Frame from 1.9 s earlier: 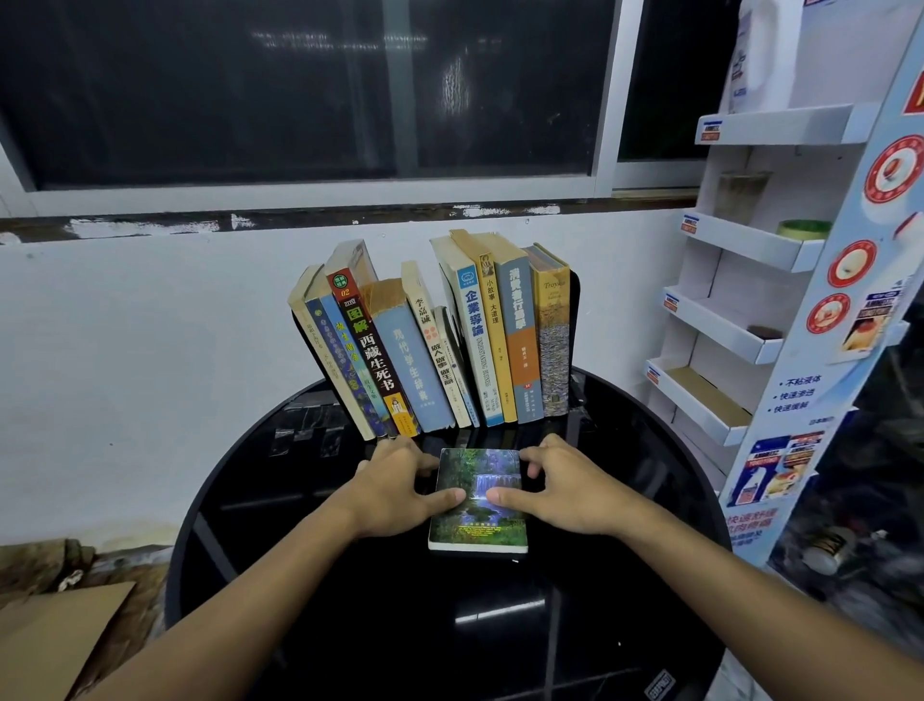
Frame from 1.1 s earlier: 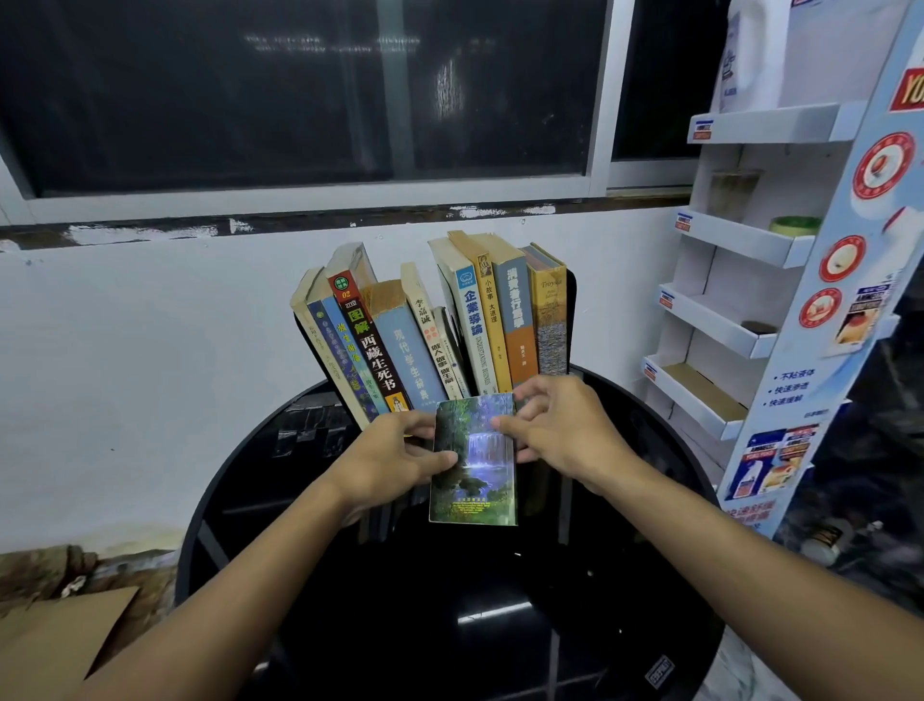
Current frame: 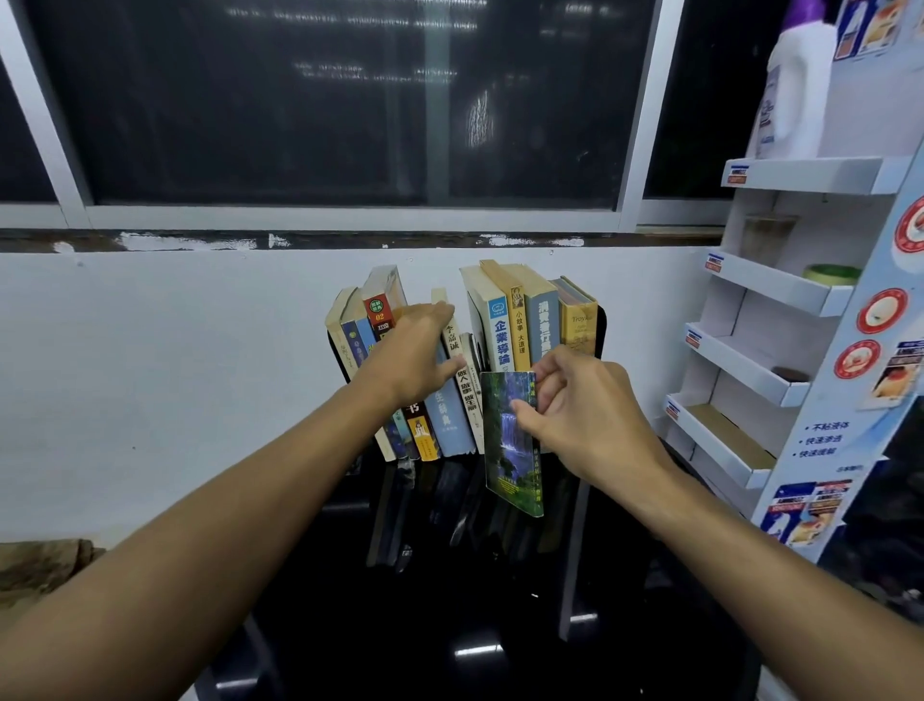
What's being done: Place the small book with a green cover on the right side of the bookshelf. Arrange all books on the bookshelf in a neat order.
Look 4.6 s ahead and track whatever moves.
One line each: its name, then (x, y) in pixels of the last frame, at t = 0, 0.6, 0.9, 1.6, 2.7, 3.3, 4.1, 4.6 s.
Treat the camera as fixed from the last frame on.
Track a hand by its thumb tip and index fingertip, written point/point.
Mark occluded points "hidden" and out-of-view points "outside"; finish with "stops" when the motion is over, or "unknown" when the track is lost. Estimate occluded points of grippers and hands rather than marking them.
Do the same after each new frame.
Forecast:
small green-covered book: (513, 441) (492, 383) (477, 358) (469, 355) (481, 393) (482, 395) stops
left hand: (465, 360)/(450, 322) (451, 357)/(445, 326) (449, 356)/(443, 321) (444, 356)/(441, 317) (445, 355)/(442, 321) (446, 354)/(442, 321) (456, 359)/(443, 307) (416, 421)/(348, 352)
right hand: (513, 397)/(532, 381) (496, 337)/(511, 322) (479, 320)/(492, 305) (473, 349)/(486, 319) (490, 376)/(482, 348) (490, 378)/(483, 349) (487, 384)/(481, 349) (416, 345)/(398, 303)

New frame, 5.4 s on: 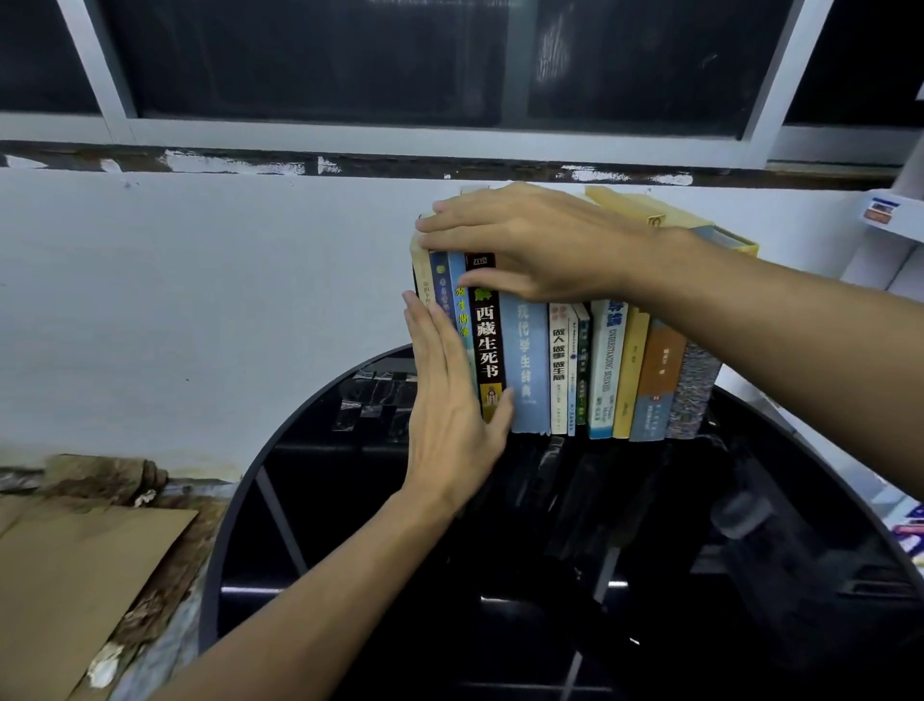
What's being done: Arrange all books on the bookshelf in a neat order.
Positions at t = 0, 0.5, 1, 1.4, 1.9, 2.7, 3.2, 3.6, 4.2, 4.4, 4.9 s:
left hand: (516, 387)/(432, 302) (542, 377)/(455, 306) (535, 354)/(453, 309) (533, 355)/(451, 310) (531, 361)/(450, 314) (533, 361)/(450, 315) (535, 366)/(461, 310) (552, 365)/(480, 309) (551, 362)/(479, 310) (551, 361)/(478, 310) (568, 365)/(512, 307)
right hand: (465, 271)/(427, 231) (504, 276)/(467, 236) (499, 278)/(465, 239) (493, 281)/(463, 234) (490, 280)/(465, 244) (476, 276)/(461, 242) (506, 287)/(465, 204) (528, 288)/(481, 197) (526, 283)/(482, 194) (524, 284)/(482, 195) (551, 289)/(500, 189)

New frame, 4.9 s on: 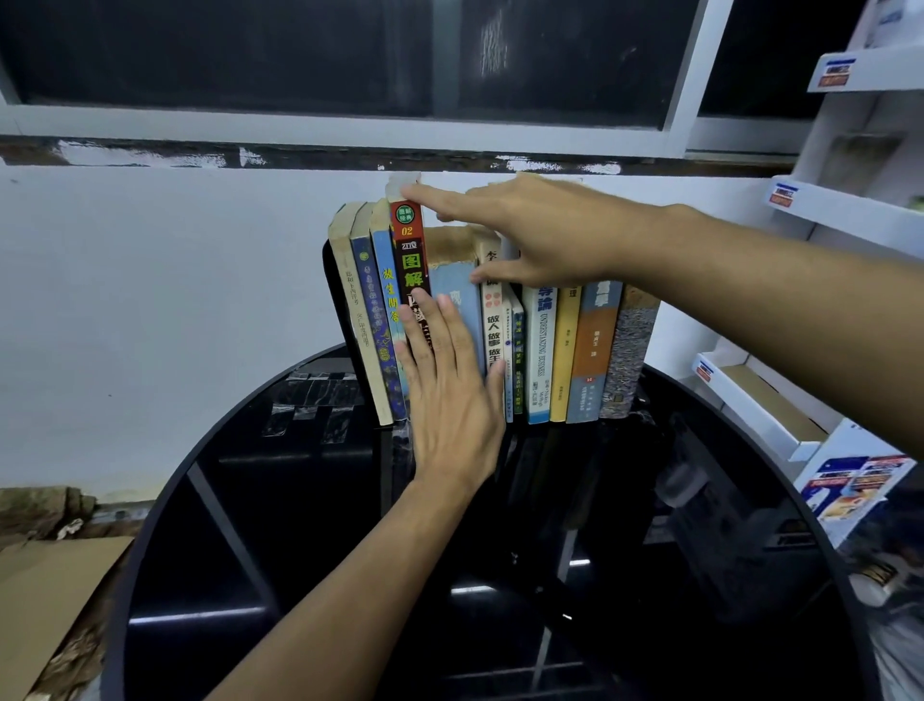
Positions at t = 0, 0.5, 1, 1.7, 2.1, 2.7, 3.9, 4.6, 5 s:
left hand: (497, 352)/(436, 297) (490, 347)/(434, 295) (515, 352)/(448, 292) (513, 351)/(454, 289) (513, 352)/(454, 289) (513, 349)/(454, 288) (522, 338)/(455, 287) (518, 344)/(460, 290) (542, 350)/(485, 297)
right hand: (472, 276)/(412, 174) (471, 275)/(409, 172) (500, 272)/(471, 202) (517, 330)/(526, 324) (511, 317)/(523, 319) (510, 321)/(516, 320) (500, 284)/(463, 230) (507, 291)/(471, 215) (539, 292)/(519, 188)

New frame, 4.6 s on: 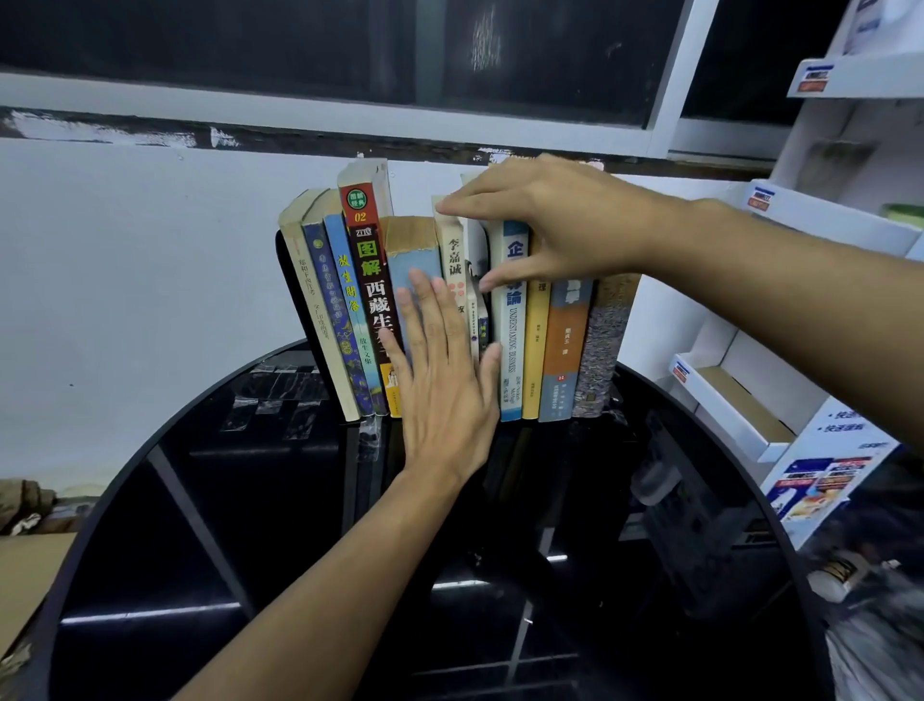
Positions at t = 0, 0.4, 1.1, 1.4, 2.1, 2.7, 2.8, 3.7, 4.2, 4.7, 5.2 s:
left hand: (490, 339)/(430, 281) (514, 346)/(456, 289) (499, 345)/(458, 290) (495, 348)/(456, 290) (543, 354)/(503, 290) (541, 354)/(503, 292) (540, 355)/(503, 292) (551, 346)/(507, 281) (546, 341)/(513, 279) (544, 342)/(514, 279) (582, 345)/(545, 268)
right hand: (477, 283)/(443, 203) (512, 285)/(493, 176) (503, 278)/(502, 187) (503, 281)/(500, 191) (538, 292)/(518, 175) (526, 278)/(510, 173) (525, 280)/(509, 173) (565, 290)/(541, 170) (556, 287)/(536, 172) (555, 284)/(537, 171) (613, 305)/(580, 180)

